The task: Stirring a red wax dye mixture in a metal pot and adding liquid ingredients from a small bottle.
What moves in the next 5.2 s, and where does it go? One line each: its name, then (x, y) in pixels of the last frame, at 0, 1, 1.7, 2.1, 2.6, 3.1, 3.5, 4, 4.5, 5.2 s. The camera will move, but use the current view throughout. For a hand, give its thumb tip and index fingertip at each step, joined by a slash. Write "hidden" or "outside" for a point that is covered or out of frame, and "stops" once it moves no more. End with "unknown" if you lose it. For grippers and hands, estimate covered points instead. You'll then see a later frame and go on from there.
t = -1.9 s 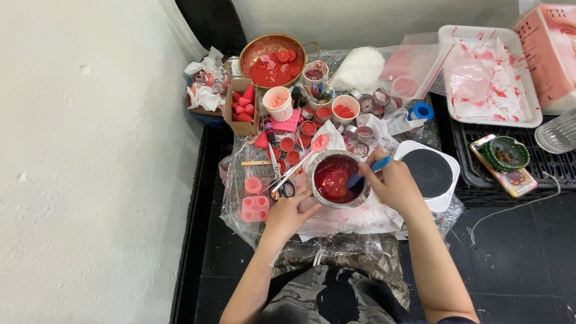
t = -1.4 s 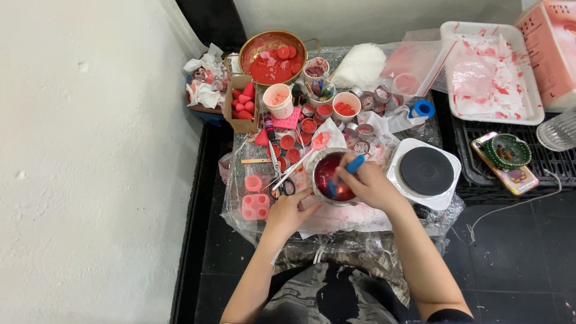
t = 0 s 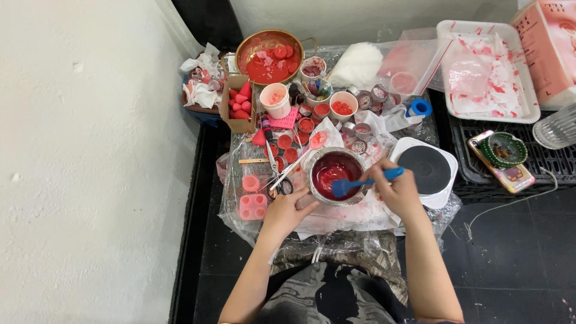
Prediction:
blue silicone spatula: (364, 182) (360, 169) (357, 165) (360, 166) (362, 174) (366, 188) (367, 185) (371, 187) (380, 181) (374, 177)
left hand: (317, 205)/(311, 186) (318, 202)/(300, 178) (360, 189)/(358, 184) (357, 190)/(354, 185) (335, 179)/(329, 178) (321, 181)/(315, 179) (325, 184)/(319, 182) (332, 192)/(313, 163) (320, 205)/(309, 197) (325, 210)/(311, 211)
right hand: (373, 169)/(367, 179) (379, 153)/(372, 159) (378, 154)/(369, 157) (379, 157)/(370, 159) (381, 165)/(372, 170) (379, 183)/(370, 190) (378, 183)/(369, 190) (379, 184)/(379, 185) (381, 182)/(392, 179) (372, 178)/(383, 174)

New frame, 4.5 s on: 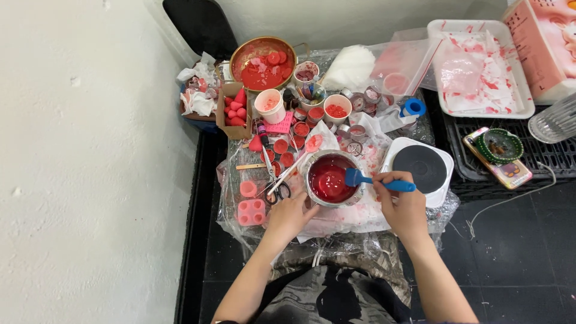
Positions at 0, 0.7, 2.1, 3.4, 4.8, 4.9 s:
blue silicone spatula: (376, 182) (370, 178) (365, 168) (361, 186) (361, 181) (357, 187)
left hand: (318, 208)/(307, 200) (323, 213)/(310, 214) (326, 213)/(312, 214) (322, 212)/(309, 208) stops
right hand: (377, 183)/(388, 180) (368, 179)/(378, 175) (365, 168)/(374, 161) (360, 189)/(359, 187) (366, 169)/(365, 184) (359, 174)/(356, 186)

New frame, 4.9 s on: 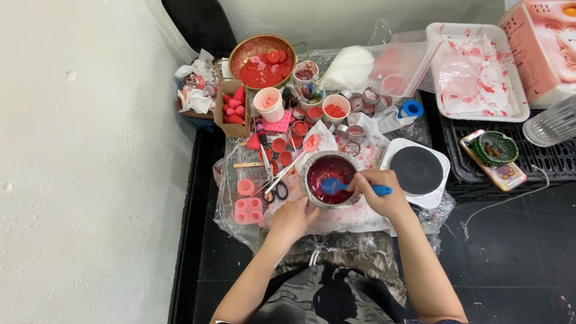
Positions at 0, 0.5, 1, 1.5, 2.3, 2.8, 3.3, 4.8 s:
left hand: (319, 211)/(304, 209) (317, 210)/(303, 208) (321, 210)/(306, 207) (320, 208)/(304, 206) (297, 162)/(294, 156) (315, 147)/(309, 148) (307, 143)/(304, 140) (306, 143)/(303, 141)

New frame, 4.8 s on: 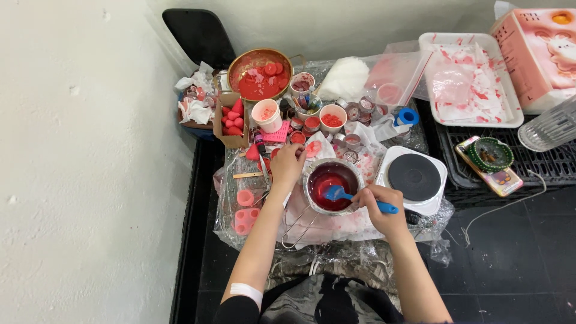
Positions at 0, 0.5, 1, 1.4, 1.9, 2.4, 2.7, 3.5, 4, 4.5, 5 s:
blue silicone spatula: (359, 200) (359, 199) (359, 200) (361, 197) (365, 203) (358, 196) (359, 196) (351, 192) (352, 195) (360, 184) (351, 193)
left hand: (306, 152)/(303, 150) (308, 149)/(306, 148) (308, 148)/(306, 145) (320, 173)/(321, 169) (313, 186)/(300, 170) (313, 229)/(305, 216) (306, 221)/(303, 206) (310, 222)/(298, 218) stops
right hand: (365, 189)/(359, 201) (363, 189)/(360, 201) (364, 189)/(359, 200) (369, 186)/(363, 200) (377, 188)/(368, 205) (366, 185)/(362, 200) (367, 185)/(362, 198) (350, 182)/(349, 190) (352, 181)/(349, 191) (363, 184)/(367, 176) (355, 202)/(357, 197)

